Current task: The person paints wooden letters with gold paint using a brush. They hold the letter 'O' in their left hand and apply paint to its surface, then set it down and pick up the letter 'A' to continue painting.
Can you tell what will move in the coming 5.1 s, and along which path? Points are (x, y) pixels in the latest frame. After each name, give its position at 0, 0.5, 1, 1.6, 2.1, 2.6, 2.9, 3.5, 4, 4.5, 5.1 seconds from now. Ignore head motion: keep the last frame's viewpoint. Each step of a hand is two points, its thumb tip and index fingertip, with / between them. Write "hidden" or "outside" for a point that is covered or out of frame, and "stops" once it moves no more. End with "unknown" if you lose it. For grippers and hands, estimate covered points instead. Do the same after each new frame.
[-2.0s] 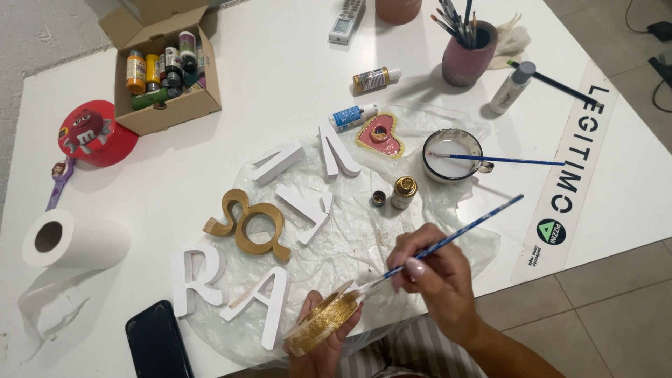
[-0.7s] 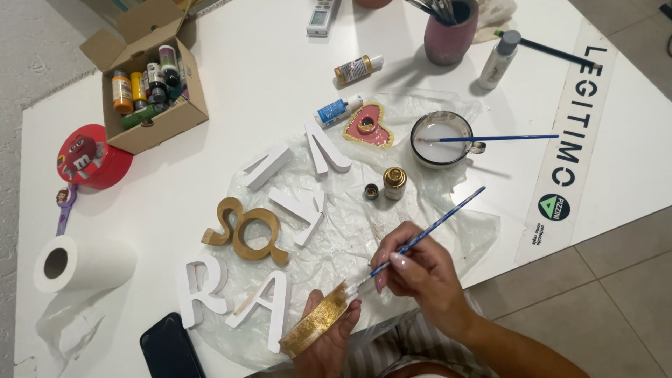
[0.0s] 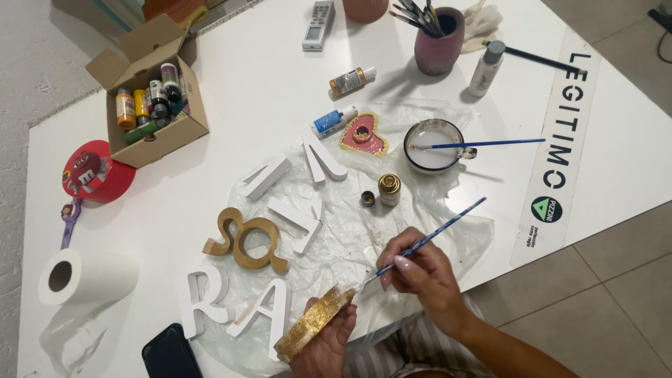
gold wooden letter O: (312, 324) (311, 325) (313, 325) (316, 324) (337, 316) (340, 316) (345, 303) (335, 284) stops
paint-speckled blue paintbrush: (416, 246) (412, 242) (413, 256) (407, 235) (459, 160) (453, 153) (492, 165) (449, 337) (428, 364) (429, 362) (425, 371)
left hand: (293, 325)/(318, 301) (292, 322)/(317, 302) (299, 320)/(318, 314) (299, 320)/(319, 313) (321, 308)/(320, 318) (326, 312)/(322, 318) (322, 317)/(317, 316) (336, 327)/(306, 312) (340, 327)/(304, 314) (343, 325)/(305, 315) (348, 323)/(309, 315)
right hand: (396, 261)/(386, 265) (392, 252)/(390, 260) (385, 267)/(382, 273) (385, 244)/(382, 253) (419, 168)/(422, 171) (415, 162)/(416, 170) (444, 177)/(440, 178) (399, 328)/(394, 321) (395, 344)/(388, 344) (394, 341)/(386, 342) (383, 343)/(382, 343)

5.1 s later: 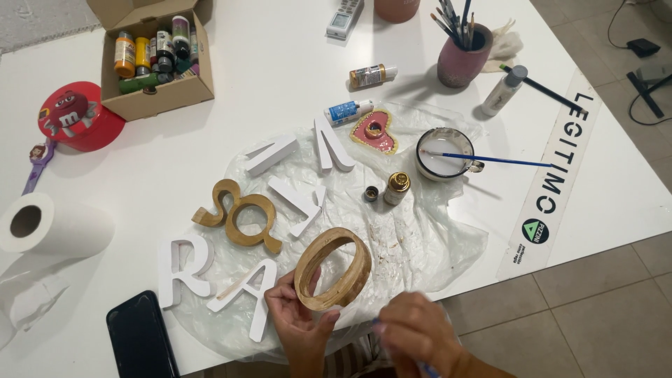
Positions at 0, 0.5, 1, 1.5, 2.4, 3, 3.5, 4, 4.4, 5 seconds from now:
gold wooden letter O: (333, 270) (331, 271) (330, 274) (329, 278) (327, 285) (328, 289) (322, 295) (319, 292) (320, 293) (293, 300)
paint-speckled blue paintbrush: (420, 362) (434, 339) (426, 351) (458, 297) (452, 225) (432, 256) (439, 220) (480, 337) (466, 278) (437, 259)
left hand: (337, 310)/(296, 297) (332, 313)/(295, 295) (323, 316)/(296, 298) (316, 319)/(297, 298) (312, 326)/(296, 301) (310, 327)/(300, 301) (295, 337)/(300, 294) (290, 330)/(309, 297) (290, 330)/(311, 299) (271, 322)/(327, 290)
right hand: (380, 331)/(380, 330) (392, 312)/(387, 320) (391, 325)/(390, 337) (401, 295)/(392, 300) (409, 248)/(400, 252) (398, 270)/(385, 274) (411, 240)/(402, 244) (410, 316)/(404, 328) (414, 277)/(405, 278) (400, 268)/(392, 269)

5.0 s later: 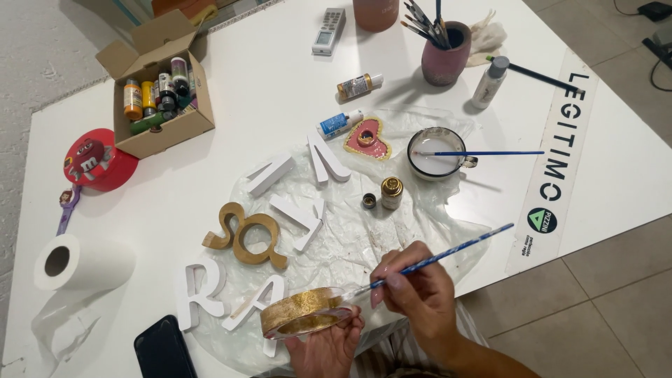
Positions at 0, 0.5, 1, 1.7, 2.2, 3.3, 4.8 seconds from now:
gold wooden letter O: (306, 313) (301, 314) (301, 317) (296, 315) (303, 316) (299, 319) (289, 324)
paint-speckled blue paintbrush: (426, 261) (426, 276) (430, 277) (442, 272) (415, 252) (380, 258) (406, 257)
left hand: (286, 337)/(339, 301) (284, 336)/(342, 305) (281, 336)/(340, 304) (280, 338)/(331, 304) (283, 338)/(336, 304) (281, 333)/(335, 306) (273, 337)/(317, 308)
right hand: (390, 274)/(384, 275) (389, 281)/(389, 288) (393, 281)/(389, 287) (401, 283)/(391, 291) (362, 286)/(358, 300) (352, 285)/(352, 292) (351, 289)/(344, 295)

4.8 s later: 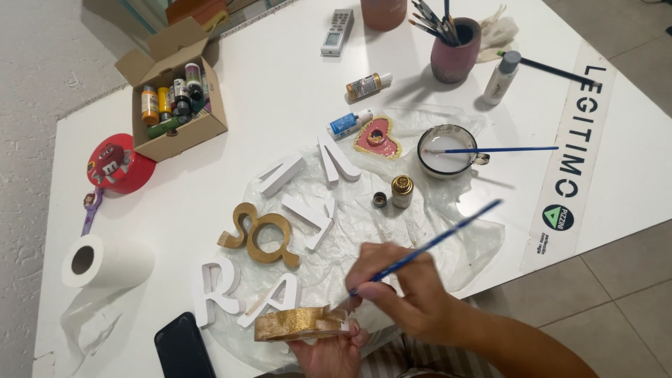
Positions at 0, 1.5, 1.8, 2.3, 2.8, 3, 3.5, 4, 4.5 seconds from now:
gold wooden letter O: (300, 323) (297, 314) (296, 313) (307, 310) (320, 311) (335, 301) (332, 285) (322, 288) (324, 294)
paint-speckled blue paintbrush: (414, 255) (423, 313) (423, 314) (419, 313) (547, 285) (539, 282) (483, 271) (470, 281) (475, 287)
left hand: (285, 336)/(328, 308) (286, 330)/(332, 304) (287, 330)/(337, 301) (296, 331)/(341, 300) (352, 351)/(304, 326) (372, 330)/(344, 323) (377, 314)/(342, 323) (378, 313)/(328, 313) (367, 317)/(329, 322)
right hand: (360, 287)/(353, 293) (379, 311)/(374, 318) (379, 312)/(375, 317) (371, 306)/(366, 313) (520, 270)/(513, 272) (503, 268)/(503, 269) (465, 262)/(446, 256) (446, 278)/(439, 276) (456, 283)/(446, 276)

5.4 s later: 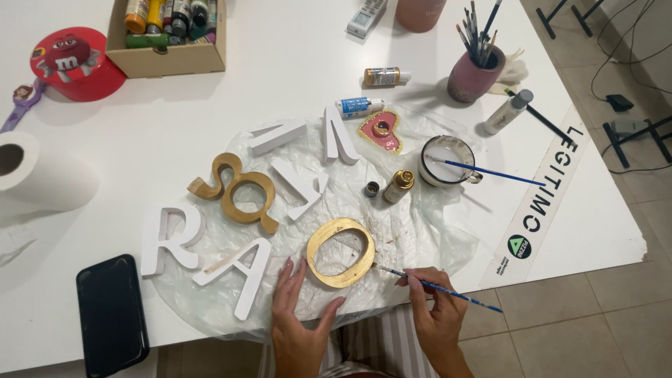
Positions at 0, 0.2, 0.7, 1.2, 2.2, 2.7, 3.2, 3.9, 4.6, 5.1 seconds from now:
gold wooden letter O: (340, 253) (336, 245) (336, 245) (363, 244) (357, 240) (349, 243) stops
paint-speckled blue paintbrush: (438, 288) (433, 288) (458, 257) (477, 306) (508, 221) (480, 178) (489, 180) (508, 284) (566, 302) (587, 294)
left hand: (344, 299)/(296, 272) (348, 313)/(304, 272) (377, 349)/(364, 340) (369, 286)/(362, 256) (391, 283)/(383, 259) (399, 243)/(371, 188) (414, 198)/(403, 136) (360, 310)/(357, 304) (353, 255)/(352, 252) (401, 151)/(405, 128)
right hand: (413, 280)/(406, 276) (409, 273)/(401, 269) (438, 243)/(432, 232) (461, 294)/(450, 283) (485, 212)/(483, 207) (458, 174)/(454, 180) (465, 177)/(459, 178) (501, 279)/(494, 277) (587, 314)/(570, 304) (602, 310)/(591, 303)

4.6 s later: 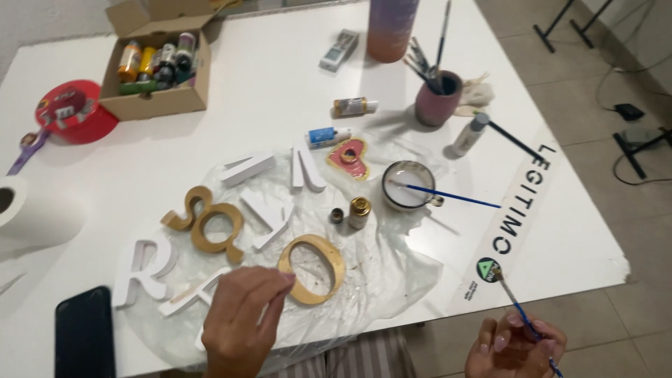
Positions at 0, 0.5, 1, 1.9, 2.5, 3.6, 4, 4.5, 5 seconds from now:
paint-speckled blue paintbrush: (529, 328) (555, 319) (579, 327) (424, 310) (409, 311) (417, 264) (405, 254) (400, 249) (393, 238)
dark paintbrush with orange bristles: hidden hidden (424, 71) (311, 275) (302, 274) (299, 284) (249, 319) (214, 349) (193, 364)
left hand: (291, 283)/(286, 280) (345, 180)/(347, 157) (411, 65)/(409, 73) (309, 274)/(310, 267) (300, 270)/(298, 266) (292, 283)/(288, 278) (221, 336)/(242, 313) (184, 350)/(211, 341) outside/(202, 373)
right hand: (548, 341)/(534, 330) (572, 336)/(561, 328) (578, 335)/(556, 324) (416, 302)/(414, 300) (398, 300)/(392, 300) (405, 263)/(398, 263) (393, 254)/(388, 261) (386, 246)/(382, 253) (380, 237)/(378, 242)

